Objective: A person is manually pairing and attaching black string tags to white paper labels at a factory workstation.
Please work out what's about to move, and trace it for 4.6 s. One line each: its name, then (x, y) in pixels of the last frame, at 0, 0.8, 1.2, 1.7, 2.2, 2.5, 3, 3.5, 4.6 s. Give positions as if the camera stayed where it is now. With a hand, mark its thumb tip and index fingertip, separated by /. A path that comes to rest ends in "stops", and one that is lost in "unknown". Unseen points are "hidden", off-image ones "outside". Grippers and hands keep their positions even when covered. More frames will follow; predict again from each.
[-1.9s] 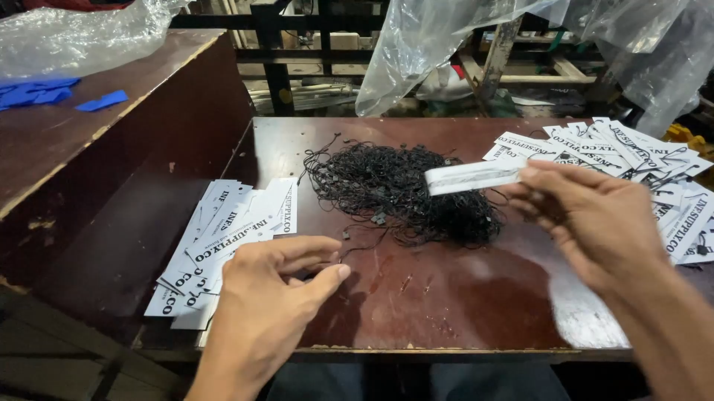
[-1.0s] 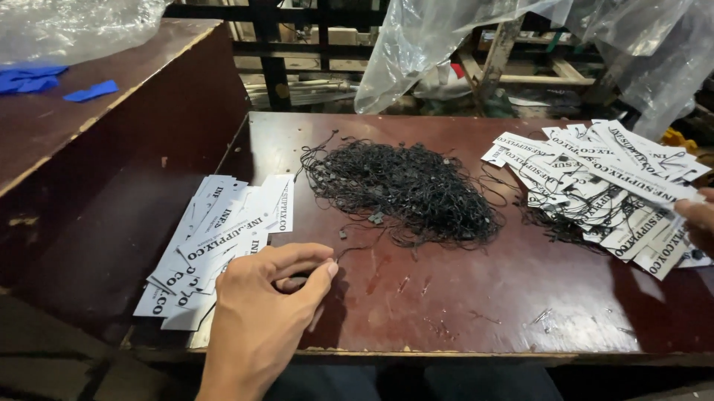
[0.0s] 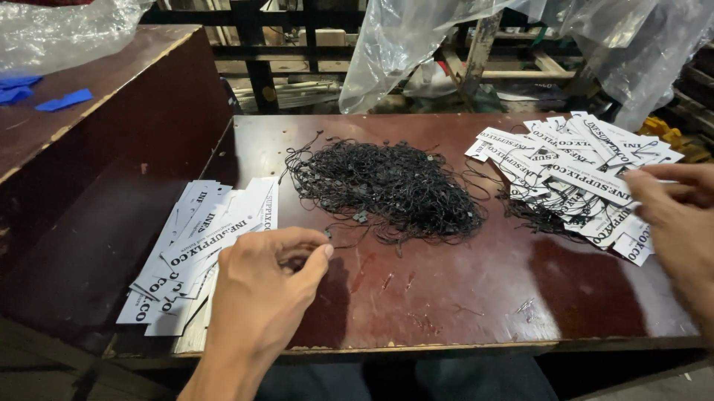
tangled pile of black strings: (382, 187) (363, 179) stops
black string tag: hidden hidden hidden hidden (325, 254) (325, 254) (325, 254) (323, 260) (322, 223)
left hand: (326, 250)/(331, 245) (343, 237)/(352, 214) (339, 240)/(348, 219) (344, 238)/(352, 216) (321, 216)/(323, 197) (308, 212)/(303, 193) (274, 222)/(278, 206) (272, 229)/(277, 219) (320, 217)/(316, 195)
right hand: (630, 166)/(637, 168) (406, 201)/(394, 185) (394, 241)/(384, 231) (389, 240)/(381, 245) (395, 243)/(388, 245) (395, 243)/(389, 245) (346, 257)/(337, 258) (338, 249)/(340, 264) (331, 212)/(319, 231)

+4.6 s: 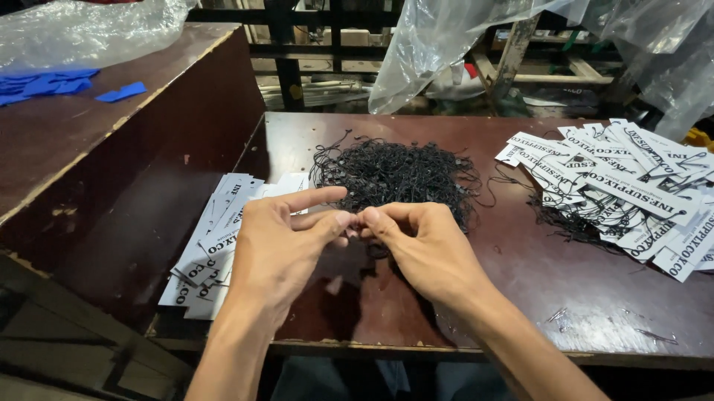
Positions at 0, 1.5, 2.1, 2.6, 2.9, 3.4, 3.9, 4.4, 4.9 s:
black string tag: (358, 221) (488, 194) (515, 203) (561, 193) (551, 212) (526, 214) (441, 230) (357, 199) (319, 196)
left hand: (355, 215)/(350, 193) (378, 220)/(376, 199) (388, 215)/(383, 186) (359, 196)/(360, 178) (397, 205)/(404, 164) (457, 245)/(460, 232) (438, 240)/(442, 226) (353, 199)/(350, 192) (326, 187)/(325, 185)
right hand: (365, 210)/(351, 229) (497, 193)/(489, 200) (525, 203)/(524, 208) (575, 182)/(581, 180) (547, 195)/(543, 200) (524, 198)/(529, 204) (437, 231)/(436, 227) (431, 192)/(429, 196) (390, 207)/(380, 187)

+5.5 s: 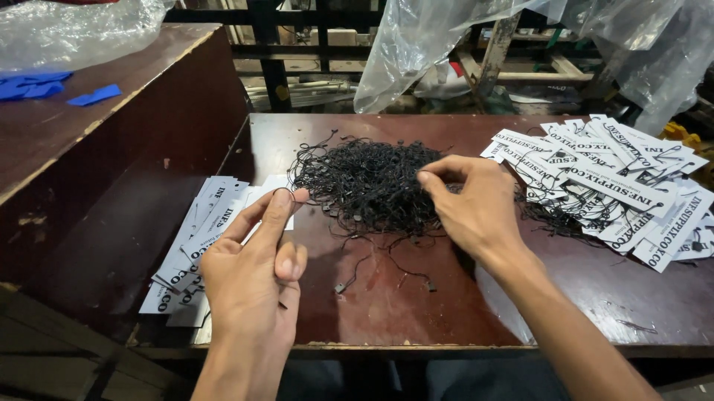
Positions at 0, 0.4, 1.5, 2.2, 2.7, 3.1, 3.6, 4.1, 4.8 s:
white printed paper label: (203, 250) (203, 250) (203, 250) (253, 223) (260, 208) (275, 181) (352, 212) (368, 220) (374, 233)
black string tag: (288, 200) (288, 196) (408, 261) (453, 241) (439, 222) (437, 220) (392, 218) (399, 214) (404, 219)
left hand: (283, 194)/(288, 197) (287, 188)/(290, 192) (336, 209)/(341, 215) (274, 228)/(255, 203) (273, 211)/(262, 177) (298, 175)/(282, 144) (374, 202)/(371, 200) (392, 215)/(385, 213) (400, 222)/(396, 213)
right hand: (421, 178)/(420, 173) (430, 192)/(424, 177) (415, 262)/(395, 253) (453, 246)/(426, 215) (435, 233)/(425, 224) (427, 224)/(420, 235) (390, 217)/(388, 224) (400, 213)/(385, 218) (401, 215)/(388, 221)

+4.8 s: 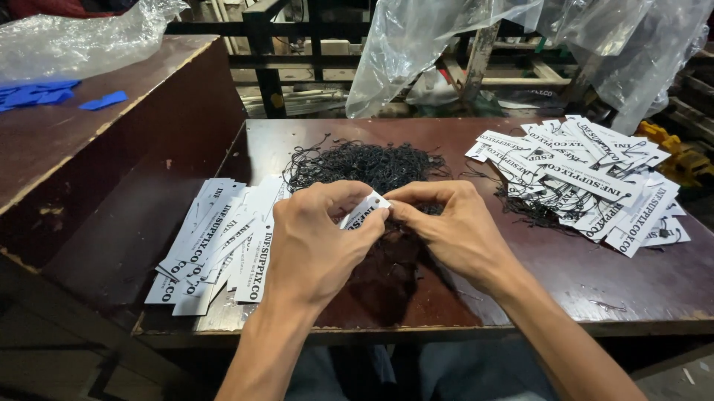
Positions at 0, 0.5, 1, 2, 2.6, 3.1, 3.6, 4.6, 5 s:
white printed paper label: (360, 215) (360, 210) (375, 201) (372, 221) (372, 220) (372, 208) (380, 199) (412, 170) (465, 142)
black string tag: (390, 208) (389, 208) (389, 206) (384, 211) (382, 213) (372, 210) (379, 200) (425, 174) (484, 149)
left hand: (386, 209)/(382, 201) (382, 207)/(391, 199) (376, 206)/(390, 195) (374, 209)/(389, 216) (365, 216)/(379, 223) (334, 226)/(344, 221) (306, 225)/(313, 222) (306, 236)/(312, 237) (321, 250)/(331, 251)
right hand: (388, 205)/(376, 211) (384, 206)/(372, 213) (392, 211)/(377, 221) (392, 214)/(381, 212) (392, 214)/(391, 221) (413, 198)/(410, 197) (426, 192)/(421, 191) (455, 174)/(454, 177) (519, 160)/(526, 165)

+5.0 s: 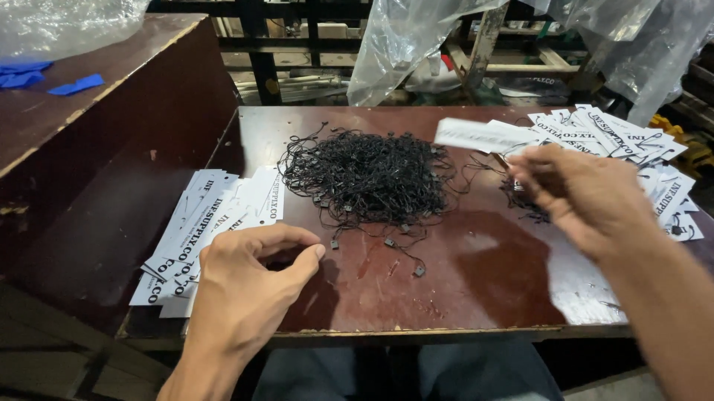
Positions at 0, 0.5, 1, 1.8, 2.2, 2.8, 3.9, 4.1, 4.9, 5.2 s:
white printed paper label: (482, 137) (634, 125) (621, 128) stops
tangled pile of black strings: (364, 176) (364, 176) (364, 176) (364, 176) (354, 161) (339, 155) stops
black string tag: (491, 140) (641, 128) hidden hidden hidden hidden hidden hidden hidden hidden
black string tag: hidden hidden hidden hidden hidden (386, 204) (396, 183) (392, 181) (402, 183) (420, 166)
left hand: (318, 250)/(328, 251) (315, 252)/(323, 254) (316, 252)/(324, 251) (415, 230)/(408, 186) (354, 190)/(357, 181) (320, 183)/(325, 164) (398, 201)/(400, 180) (387, 191)/(394, 178) (372, 226)/(374, 228) (348, 226)/(347, 236)
right hand: (528, 153)/(536, 158) (676, 140)/(665, 144) (667, 145)/(654, 153) (471, 187)/(468, 181) (411, 197)/(400, 177) (393, 206)/(390, 201) (402, 172)/(403, 178) (403, 166)/(403, 171) (417, 152)/(427, 146) (422, 151)/(432, 144)

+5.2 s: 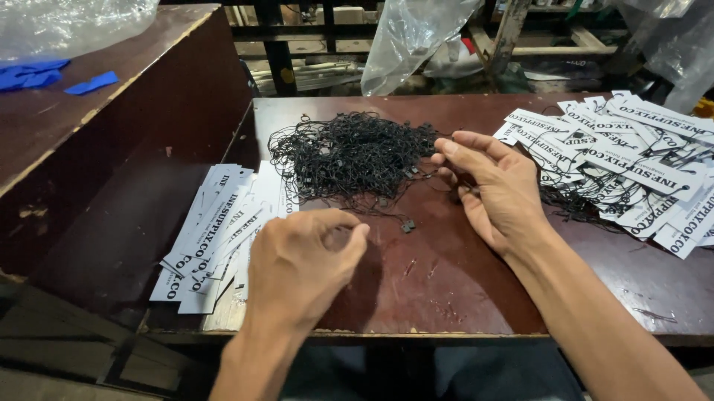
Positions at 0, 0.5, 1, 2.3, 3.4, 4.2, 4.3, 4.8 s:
white printed paper label: (205, 215) (222, 197) (282, 186) (379, 199) (379, 224) (381, 209) (381, 208) (391, 201)
black string tag: (438, 162) (440, 164) (400, 183) (403, 193) (394, 195) (379, 204) stops
left hand: (362, 225)/(362, 235) (242, 212)/(225, 192) (298, 194)/(285, 166) (404, 196)/(393, 176) (385, 190)/(391, 196) (329, 220)/(333, 218) (324, 220)/(322, 222) (301, 229)/(302, 223)
right hand: (441, 146)/(453, 137) (440, 150)/(445, 144) (395, 184)/(405, 173) (406, 195)/(393, 188) (399, 196)/(392, 192) (421, 197)/(413, 193) (421, 197)/(415, 192) (425, 183)/(423, 194)

